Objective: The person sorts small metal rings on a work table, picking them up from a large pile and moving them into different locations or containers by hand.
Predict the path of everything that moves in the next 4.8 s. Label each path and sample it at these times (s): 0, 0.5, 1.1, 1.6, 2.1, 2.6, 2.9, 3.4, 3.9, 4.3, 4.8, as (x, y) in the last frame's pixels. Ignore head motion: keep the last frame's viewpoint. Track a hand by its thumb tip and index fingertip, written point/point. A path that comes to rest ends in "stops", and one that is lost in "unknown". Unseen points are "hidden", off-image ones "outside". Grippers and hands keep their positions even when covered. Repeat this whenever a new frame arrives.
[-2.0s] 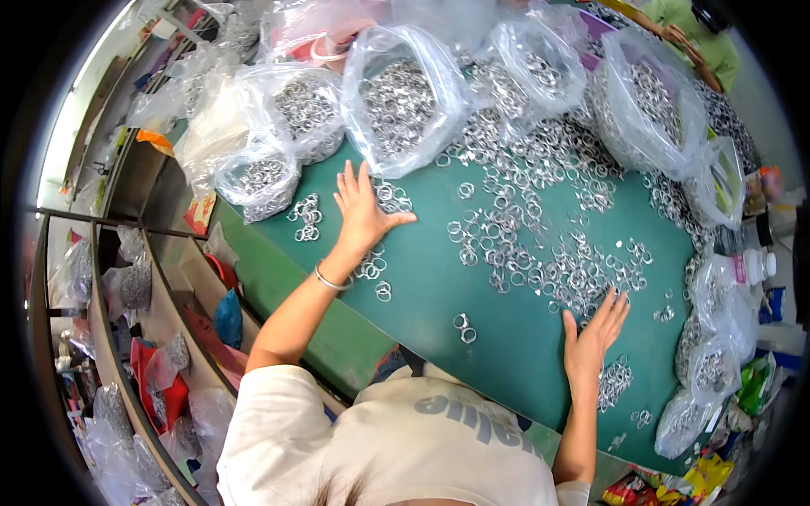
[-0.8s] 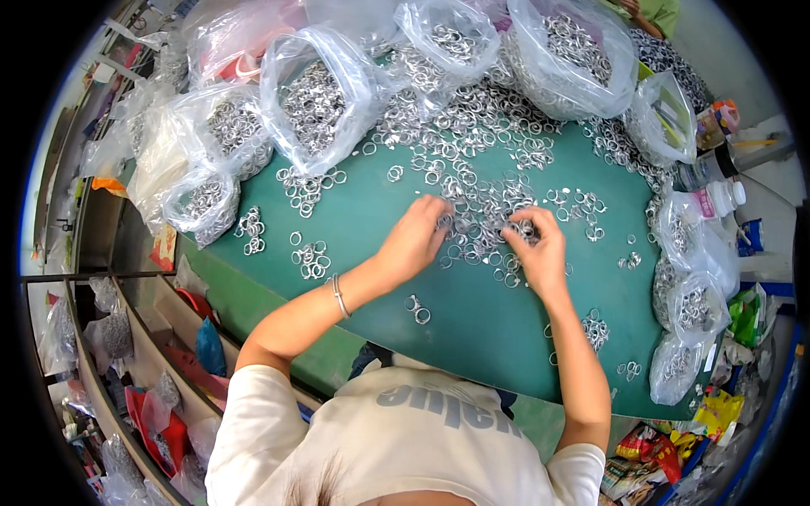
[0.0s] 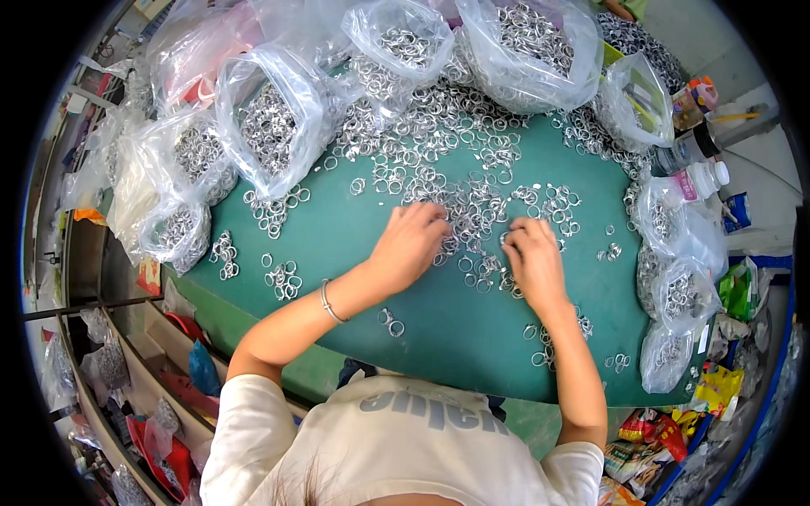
small bunch of silver rings: hidden hidden hidden (457, 260) (442, 237) (444, 313) (346, 269) (308, 268) (277, 266) (275, 263) (230, 260)
silver ring: hidden hidden (555, 238) (522, 253) hidden hidden hidden hidden hidden hidden hidden
left hand: (439, 243)/(444, 229) (439, 203)/(446, 195) (446, 232)/(466, 226) (458, 268)/(480, 257) (437, 231)/(452, 213) (447, 283)/(467, 297) (360, 271)/(371, 259) (284, 271)/(283, 260) (273, 274)/(274, 256) (270, 267)/(272, 255) (230, 262)/(227, 245)
right hand: (508, 245)/(511, 239) (497, 224)/(494, 213) (551, 237)/(546, 235) (525, 258)/(514, 246) (489, 267)/(495, 254) (442, 331)/(443, 308) (471, 323)/(470, 308) (464, 334)/(461, 320) (469, 326)/(465, 314) (470, 324)/(466, 314) (492, 318)/(491, 308)

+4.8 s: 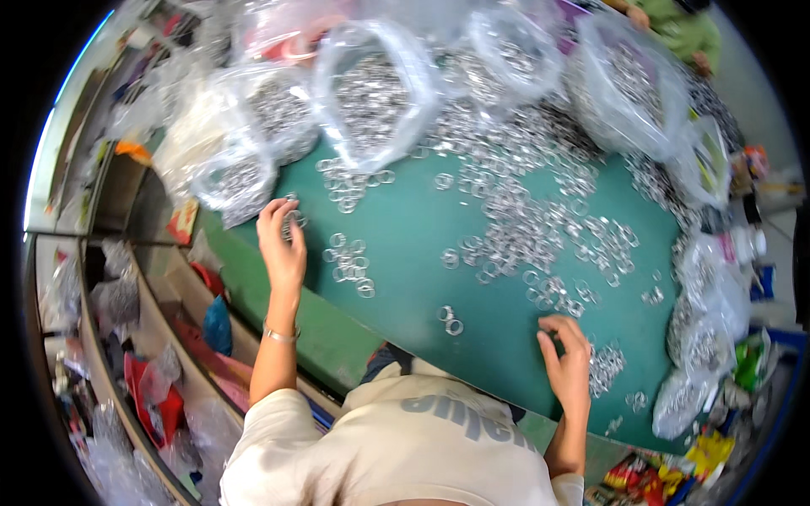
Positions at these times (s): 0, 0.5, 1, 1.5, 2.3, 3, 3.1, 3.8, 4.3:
interlocked silver rings: hidden hidden hidden (590, 263) (571, 279) (580, 299) (578, 299) (579, 316) (578, 322)
left hand: (291, 222)/(293, 204) (508, 264)/(527, 246) (511, 216)/(526, 204) (538, 248)/(558, 233) (567, 283)/(568, 276) (575, 289)/(574, 293) (575, 290)/(572, 294) (573, 302)/(577, 304) (564, 321)/(582, 307)
right hand: (543, 336)/(545, 326) (557, 276)/(560, 263) (555, 260)/(566, 247) (583, 267)/(590, 253) (577, 285)/(568, 278) (583, 303)/(582, 318) (581, 302)/(580, 318) (588, 313)/(581, 326) (588, 316)/(577, 315)

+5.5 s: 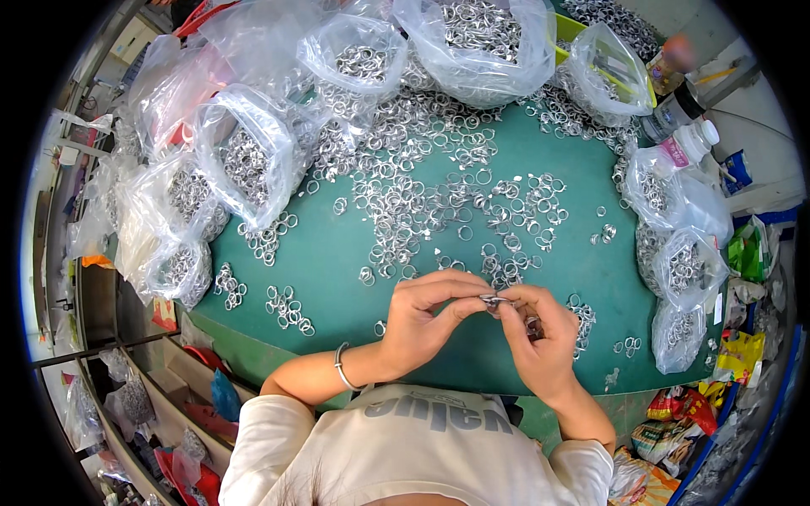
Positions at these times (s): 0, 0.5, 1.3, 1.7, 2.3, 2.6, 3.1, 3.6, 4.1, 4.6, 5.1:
interlocked silver rings: (492, 301) (487, 320) (494, 345) (519, 292) hidden hidden hidden hidden hidden hidden hidden
left hand: (478, 301)/(489, 293) (478, 314)/(481, 310) (478, 333)/(482, 331) (472, 303)/(477, 301) (528, 284)/(537, 262) (542, 216)/(553, 193) (534, 250)/(547, 232) (536, 227)/(554, 207) (509, 287)/(527, 257) (495, 218)/(504, 191) (497, 210)/(503, 198)
right hand: (502, 305)/(504, 296) (494, 323)/(498, 316) (506, 344)/(501, 337) (524, 292)/(522, 286) (552, 273)/(536, 267) (569, 228)/(570, 213) (585, 253)/(592, 237) (608, 238)/(615, 235) (568, 250)/(572, 230) (541, 206)/(544, 193) (549, 212)/(552, 204)

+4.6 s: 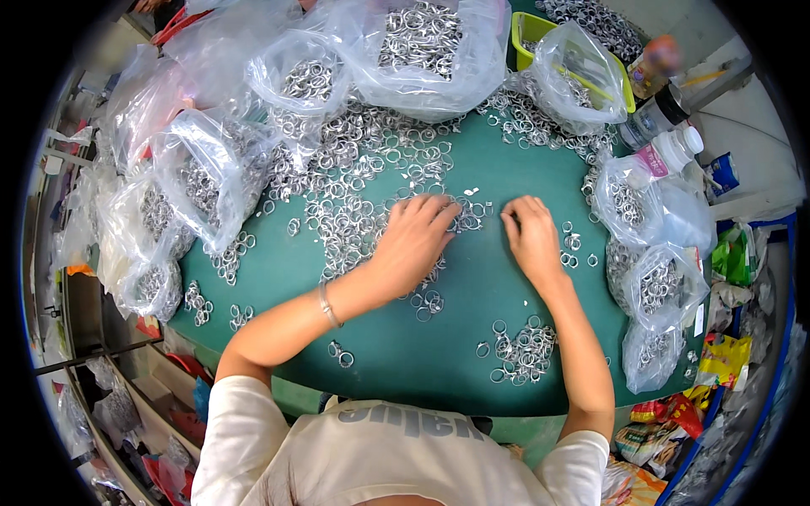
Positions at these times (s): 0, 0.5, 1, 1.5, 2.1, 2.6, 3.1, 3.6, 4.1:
left hand: (449, 236)/(458, 208) (453, 227)/(459, 214) (462, 250)/(472, 238) (248, 267)/(248, 259) (340, 291)/(331, 253) (386, 247)/(393, 224) (402, 230)/(417, 207) (387, 231)/(403, 221) (407, 244)/(421, 222)
right hand: (502, 220)/(505, 207) (511, 227)/(514, 218) (478, 257)/(485, 239) (451, 270)/(448, 227) (432, 277)/(426, 248) (463, 243)/(462, 205) (463, 245)/(464, 228) (438, 246)/(443, 240) (504, 250)/(507, 243)

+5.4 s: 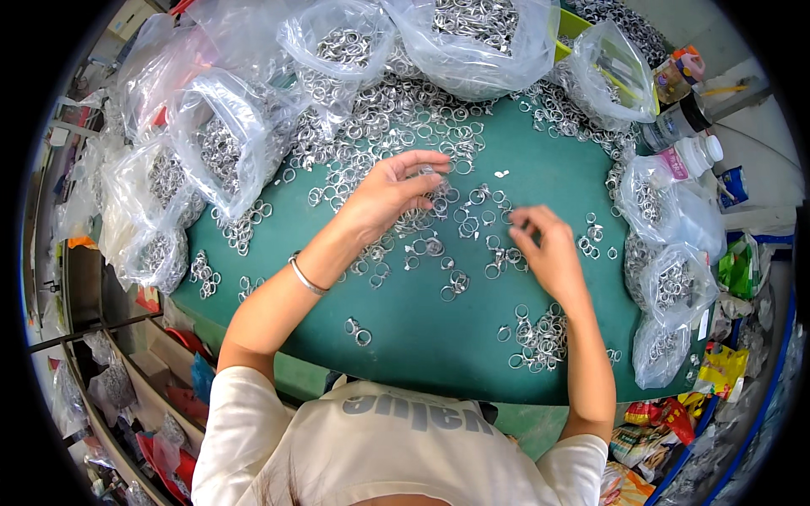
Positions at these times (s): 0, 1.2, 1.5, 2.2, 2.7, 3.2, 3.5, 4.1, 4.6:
silver ring: (425, 172) (426, 243) (404, 296) hidden hidden hidden hidden hidden hidden
handful of silver rings: hidden hidden hidden hidden hidden hidden hidden (436, 260) (450, 286)
left hand: (436, 175)/(447, 159) (430, 243)/(451, 230) (397, 283)/(416, 282) (286, 289)/(270, 270) (389, 273)/(394, 250) (435, 251)/(446, 236) (434, 249)/(440, 241) (429, 273)/(446, 242) (451, 273)/(463, 275)
right hand: (517, 233)/(518, 218) (475, 244)/(471, 235) (459, 283)/(454, 265) (431, 270)/(432, 256) (447, 248)/(442, 238) (478, 245)/(475, 235) (481, 263)/(478, 243) (504, 273)/(502, 260) (479, 245)/(473, 226)

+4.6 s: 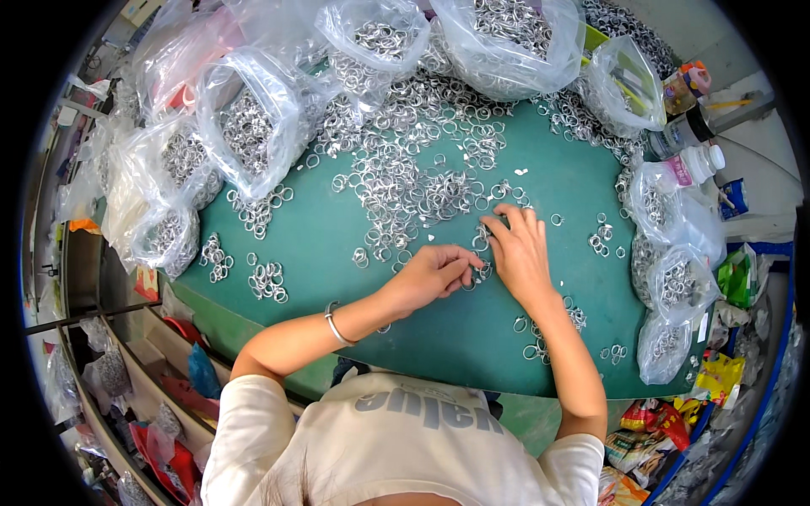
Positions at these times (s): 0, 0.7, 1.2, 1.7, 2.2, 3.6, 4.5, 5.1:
handful of silver rings: (467, 277) hidden hidden (477, 295) (483, 279) (435, 288) hidden hidden
silver ring with flat face: hidden hidden (537, 257) (543, 258) (547, 257) (505, 274) hidden hidden
left hand: (468, 264)/(479, 266) (475, 254)/(481, 236) (495, 254)/(503, 231) (498, 274)/(509, 290) (501, 286)/(514, 283) (458, 290)/(468, 287) (445, 288)/(449, 259) (447, 262)/(447, 248)
right hand: (495, 239)/(489, 219) (594, 243)/(600, 227) (535, 267)/(538, 252) (545, 269)/(546, 252) (555, 249)/(546, 248) (505, 287)/(511, 261) (527, 247)/(532, 204) (495, 254)/(489, 239)

